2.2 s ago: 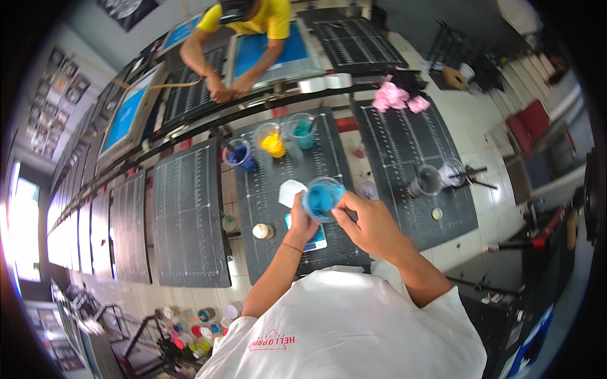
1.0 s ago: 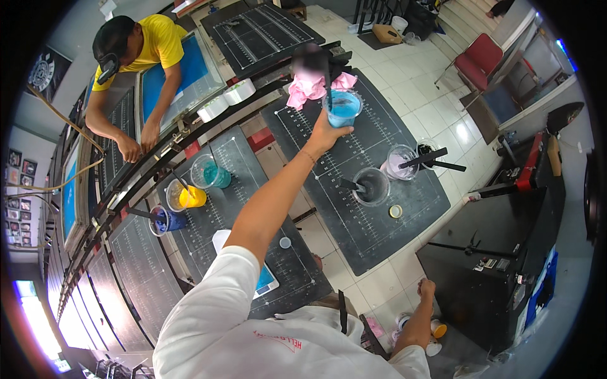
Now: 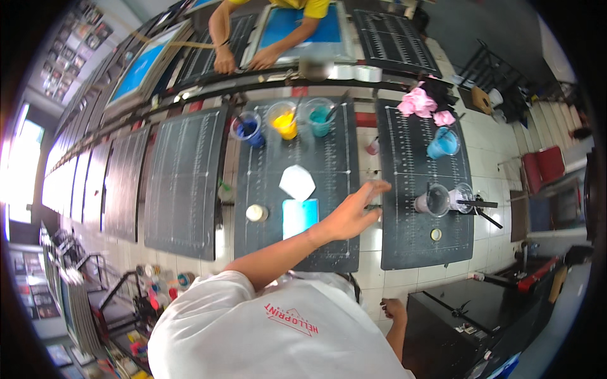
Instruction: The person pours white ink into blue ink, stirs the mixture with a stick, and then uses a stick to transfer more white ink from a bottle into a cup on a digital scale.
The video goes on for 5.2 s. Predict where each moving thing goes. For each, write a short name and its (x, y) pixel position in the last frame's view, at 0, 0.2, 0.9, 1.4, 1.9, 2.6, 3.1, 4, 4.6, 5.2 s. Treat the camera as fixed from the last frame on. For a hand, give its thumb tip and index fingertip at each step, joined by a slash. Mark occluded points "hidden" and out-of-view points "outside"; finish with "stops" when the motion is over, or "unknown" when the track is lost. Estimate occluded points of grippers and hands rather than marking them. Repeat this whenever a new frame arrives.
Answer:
translucent white sheet: (297, 182) (297, 182) (300, 183) (291, 209) (292, 216) (275, 218) (258, 220) stops
flat wooden stick: hidden hidden (258, 208) (258, 208) (258, 208) (258, 208) (261, 208) (276, 204) (290, 202) (306, 207)
left hand: (377, 210)/(386, 187) (312, 258)/(323, 250) (256, 227)/(249, 212) (265, 225)/(257, 207) (267, 223)/(259, 205) (272, 220)/(264, 204) (268, 213)/(260, 196) (272, 214)/(267, 196) (277, 216)/(273, 199) (273, 216)/(266, 198)
right hand: (382, 299)/(380, 304) (392, 280)/(392, 287) (316, 177)/(323, 173) (310, 195)/(312, 192) (311, 201)/(313, 198) (268, 215)/(271, 198) (273, 203)/(272, 201) (295, 193)/(290, 197) (315, 192)/(307, 196) (329, 199)/(324, 202)

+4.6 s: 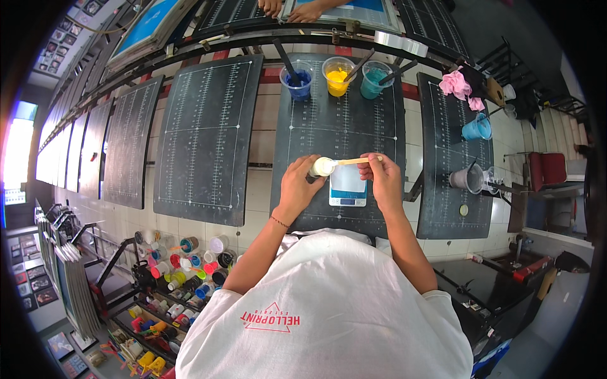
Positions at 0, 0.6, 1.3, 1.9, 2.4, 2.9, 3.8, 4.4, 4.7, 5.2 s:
small bottle of white ink: (322, 168) (313, 167) (312, 169) (307, 169) (300, 165) stops
flat wooden stick: (355, 161) (367, 169) (364, 165) (314, 158) stops
left hand: (322, 177)/(319, 158) (317, 176)/(311, 157) (316, 178)/(308, 159) (313, 178)/(304, 160) (306, 174)/(296, 159) (299, 195)/(297, 191) (301, 193)/(300, 192) (301, 192)/(300, 191) (301, 191)/(300, 189) (296, 186)/(292, 182)
right hand: (371, 154)/(361, 157) (379, 163)/(371, 165) (379, 166)/(373, 164) (345, 161)/(348, 153) (356, 163)/(356, 163) (362, 162)/(362, 161) (367, 202)/(370, 202) (363, 203)/(368, 204) (365, 201)/(369, 202) (371, 202)/(374, 203)

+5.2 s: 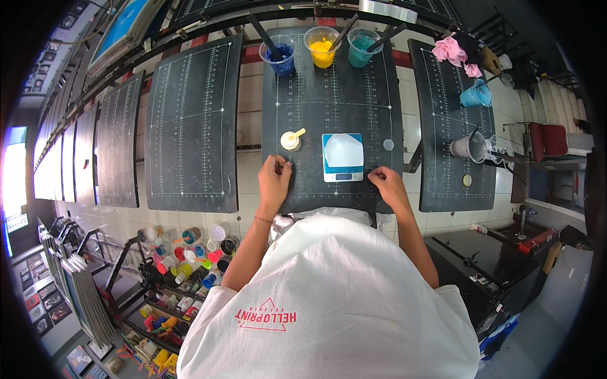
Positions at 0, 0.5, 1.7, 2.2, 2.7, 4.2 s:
translucent white sheet: (343, 151) (343, 151) (348, 148) (345, 149) (354, 142) (345, 146)
left hand: (288, 164)/(284, 161) (294, 156)/(277, 137) (294, 157)/(279, 138) (294, 157)/(278, 138) (331, 195)/(339, 177) (308, 190)/(304, 191)
right hand: (369, 175)/(372, 176) (371, 161)/(377, 162) (357, 132)/(358, 129) (352, 134)/(353, 131) (364, 129)/(365, 126) (355, 133)/(356, 131)

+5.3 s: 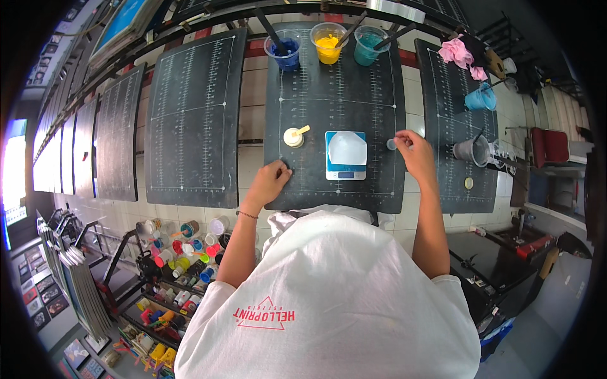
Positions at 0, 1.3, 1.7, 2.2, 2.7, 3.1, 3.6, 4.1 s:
small bottle of white ink: (293, 138) (305, 143) (313, 142) (317, 142) (307, 143) (305, 146) (303, 147) (314, 148)
flat wooden stick: (303, 130) (319, 136) (336, 141) (353, 138) (369, 143) (358, 141) (368, 140) (334, 143)
left hand: (289, 173)/(282, 174) (312, 153)/(304, 132) (317, 152)/(313, 130) (322, 153)/(316, 131) (313, 154)/(304, 134) (311, 157)/(302, 137) (310, 158)/(299, 138) (319, 159)/(314, 138)
right hand: (395, 140)/(398, 136) (328, 140)/(326, 134) (346, 133)/(336, 138) (364, 131)/(354, 136) (384, 137)/(373, 140) (367, 146)/(366, 143) (383, 139)/(376, 140) (351, 142)/(347, 140)

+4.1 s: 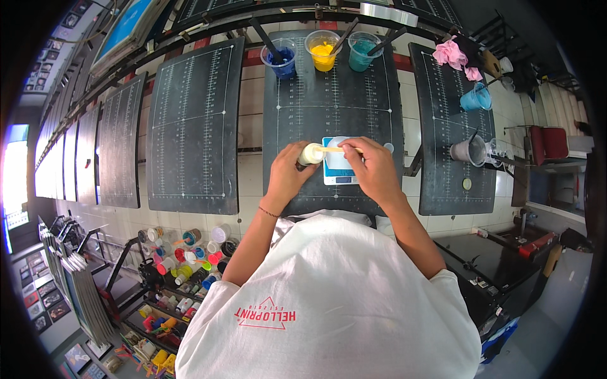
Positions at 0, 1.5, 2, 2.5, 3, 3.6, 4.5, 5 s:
flat wooden stick: (331, 149) (354, 146) (359, 146) (327, 155) (342, 152) (362, 148) stops
right hand: (346, 147)/(343, 145) (363, 148)/(361, 145) (375, 144)/(368, 144) (336, 156)/(336, 152) (353, 146)/(345, 150) (374, 140)/(365, 144) (374, 146)/(370, 146) (375, 145)/(369, 146)

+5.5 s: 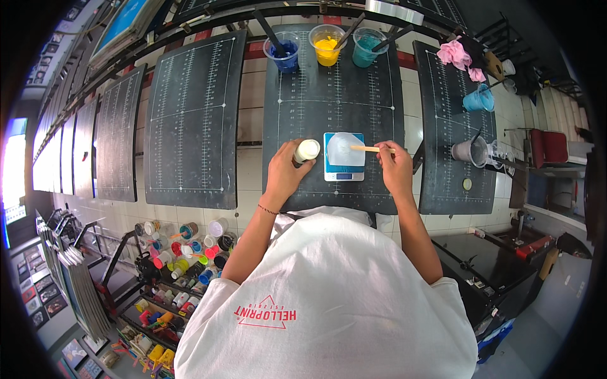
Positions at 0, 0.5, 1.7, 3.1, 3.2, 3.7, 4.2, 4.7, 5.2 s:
small bottle of white ink: (306, 151) (301, 152) (302, 155) (309, 150) (310, 150) (308, 150) (312, 153) (318, 154) (313, 151)
flat wooden stick: (367, 149) (362, 159) (358, 150) (359, 144) (360, 146) (364, 144) (342, 150) (338, 153) (358, 146)
left hand: (313, 162)/(304, 143) (307, 161)/(299, 144) (308, 164)/(300, 146) (313, 160)/(308, 142) (314, 160)/(309, 141) (313, 161)/(306, 141) (317, 162)/(314, 143) (321, 164)/(319, 144) (318, 161)/(314, 143)
right hand: (381, 145)/(375, 147) (373, 152)/(371, 155) (371, 145)/(367, 147) (369, 148)/(369, 145) (368, 149)/(368, 147) (376, 143)/(374, 142) (360, 147)/(353, 147) (348, 147)/(342, 150) (374, 139)/(365, 143)

